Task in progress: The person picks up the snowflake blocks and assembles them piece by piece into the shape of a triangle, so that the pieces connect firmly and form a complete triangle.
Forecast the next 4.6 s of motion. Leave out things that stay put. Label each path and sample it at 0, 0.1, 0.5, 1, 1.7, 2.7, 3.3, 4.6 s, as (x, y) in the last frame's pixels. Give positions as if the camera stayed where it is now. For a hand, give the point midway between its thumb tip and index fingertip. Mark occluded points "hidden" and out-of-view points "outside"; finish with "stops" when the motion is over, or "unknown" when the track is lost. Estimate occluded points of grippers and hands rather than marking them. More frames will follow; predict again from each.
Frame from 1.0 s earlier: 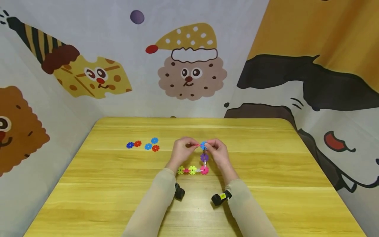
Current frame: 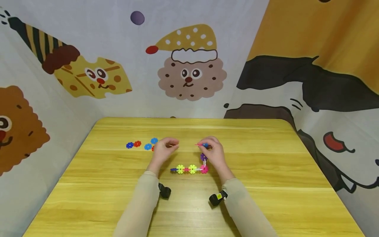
dark blue snowflake block: (130, 145) (130, 145) (130, 145) (130, 145) (132, 149) (170, 145) (189, 146) (192, 145)
left hand: (179, 144) (172, 144) (148, 142) (131, 144) (132, 149) (171, 145) (190, 147) (192, 144)

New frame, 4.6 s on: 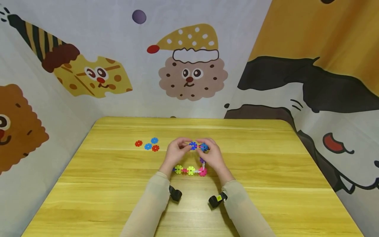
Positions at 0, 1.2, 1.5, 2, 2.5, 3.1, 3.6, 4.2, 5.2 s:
red snowflake block: (139, 143) (139, 143) (139, 143) (139, 143) (139, 143) (140, 149) (140, 150) (157, 147) (187, 147)
left hand: (192, 144) (152, 139) (141, 139) (139, 143) (140, 145) (141, 149) (141, 150) (156, 148) (187, 147)

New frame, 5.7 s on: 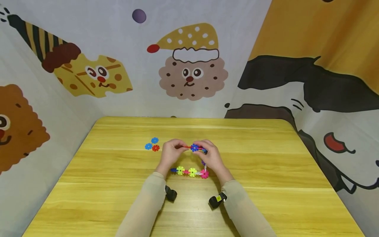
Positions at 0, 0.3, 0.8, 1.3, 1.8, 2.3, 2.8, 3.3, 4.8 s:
light blue snowflake block: (149, 146) (149, 146) (149, 146) (149, 146) (149, 146) (149, 146) (148, 146) (148, 149) (179, 147)
left hand: (188, 148) (188, 147) (188, 147) (186, 147) (160, 143) (147, 144) (149, 146) (149, 148) (179, 147)

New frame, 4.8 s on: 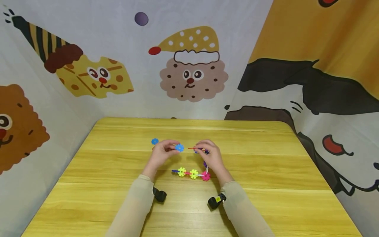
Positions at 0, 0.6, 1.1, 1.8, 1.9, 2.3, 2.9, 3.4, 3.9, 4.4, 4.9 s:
dark blue snowflake block: (196, 151) (196, 152) (197, 152) (197, 150) (197, 149) (198, 148) (200, 150) (201, 150) (203, 149) stops
light blue snowflake block: (179, 148) (184, 148) (185, 148) (186, 147) (186, 146) (186, 147) (188, 148) (189, 148) (191, 148) stops
left hand: (180, 148) (185, 148) (186, 149) (187, 148) (186, 148) (186, 148) (189, 149) (188, 148) (184, 145) (160, 143) (157, 148)

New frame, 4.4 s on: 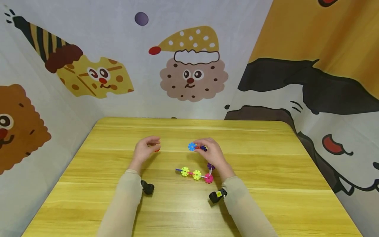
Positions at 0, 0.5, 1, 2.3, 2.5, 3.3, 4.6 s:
red snowflake block: (157, 150) (157, 150) (156, 149) (173, 145) (181, 145) (186, 146) (185, 145)
left hand: (160, 143) (157, 148) (156, 150) (171, 147) (179, 146) (185, 147) (186, 146)

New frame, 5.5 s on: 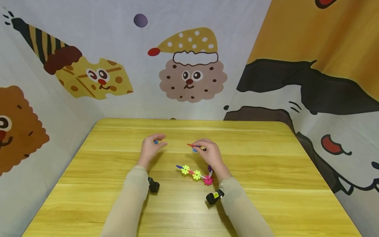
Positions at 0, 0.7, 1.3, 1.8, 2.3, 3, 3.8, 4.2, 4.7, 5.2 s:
dark blue snowflake block: (203, 148) (205, 149) (205, 150) (205, 150) (204, 150) (204, 150) (205, 149) (208, 150) stops
light blue snowflake block: (194, 150) (196, 150) (195, 151) (195, 151) (195, 151) (194, 151) (195, 151) (200, 151) (202, 149) (203, 149)
red snowflake block: (191, 145) (192, 145) (192, 146) (192, 146) (191, 146) (191, 146) (193, 146) (197, 145) (201, 144) (201, 144)
light blue snowflake block: (156, 142) (156, 142) (157, 146) (158, 149) (171, 144) (184, 143) (187, 144) (191, 143) (195, 142) (196, 141)
left hand: (166, 140) (156, 143) (158, 146) (159, 149) (172, 145) (186, 144) (188, 145) (186, 145) (181, 155) (185, 163)
right hand: (193, 147) (195, 147) (194, 148) (194, 148) (194, 148) (194, 149) (195, 148) (199, 147) (202, 146) (203, 145)

